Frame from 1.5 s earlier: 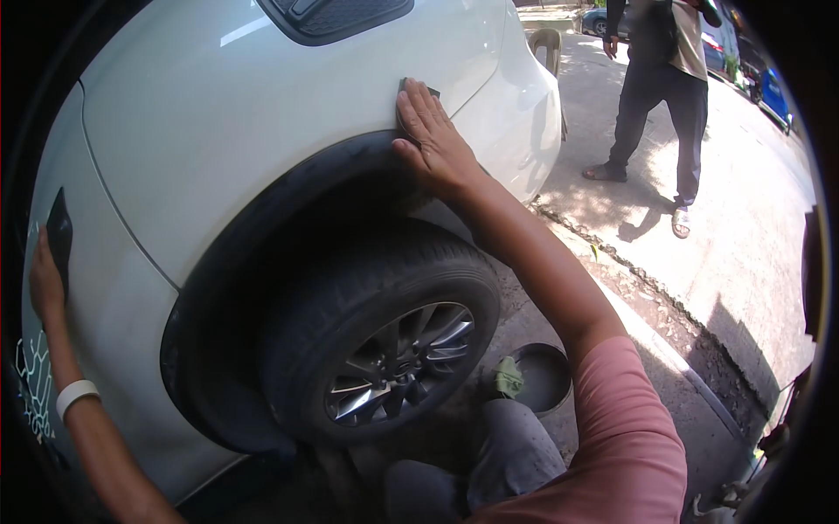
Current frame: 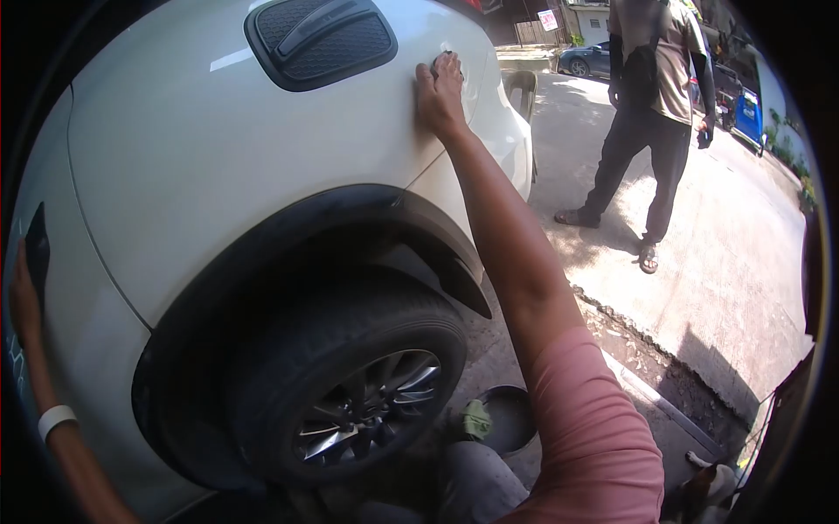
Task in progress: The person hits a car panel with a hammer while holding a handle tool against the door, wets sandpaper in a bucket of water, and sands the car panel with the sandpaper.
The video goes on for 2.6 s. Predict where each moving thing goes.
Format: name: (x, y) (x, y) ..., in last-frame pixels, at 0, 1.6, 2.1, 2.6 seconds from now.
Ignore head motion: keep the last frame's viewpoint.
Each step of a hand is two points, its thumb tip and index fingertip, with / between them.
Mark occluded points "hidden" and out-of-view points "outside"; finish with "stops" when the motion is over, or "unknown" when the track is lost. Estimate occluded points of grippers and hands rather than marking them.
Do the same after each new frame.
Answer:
dark sandpaper piece: (444, 64) hidden (501, 426) (579, 411)

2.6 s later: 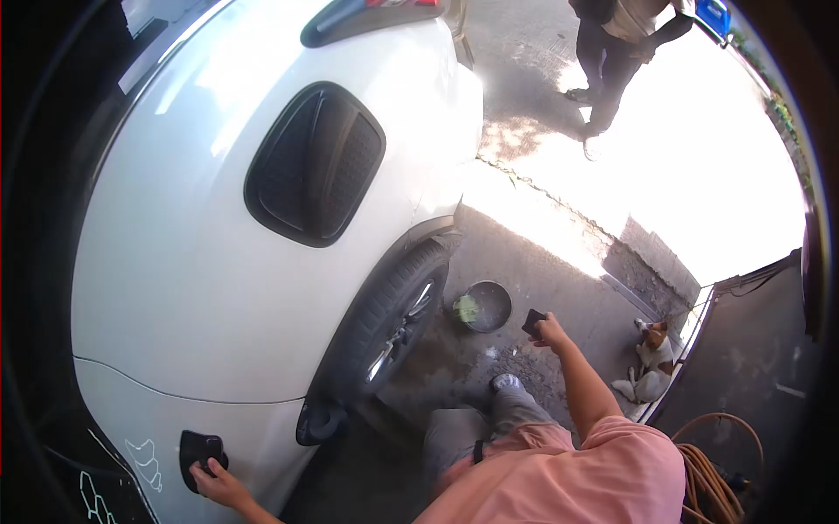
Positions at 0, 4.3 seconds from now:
dark sandpaper piece: (534, 322) (393, 198)
left hand: (207, 459)/(199, 462) (226, 466)/(229, 477)
right hand: (534, 325)/(536, 319) (372, 215)/(398, 190)

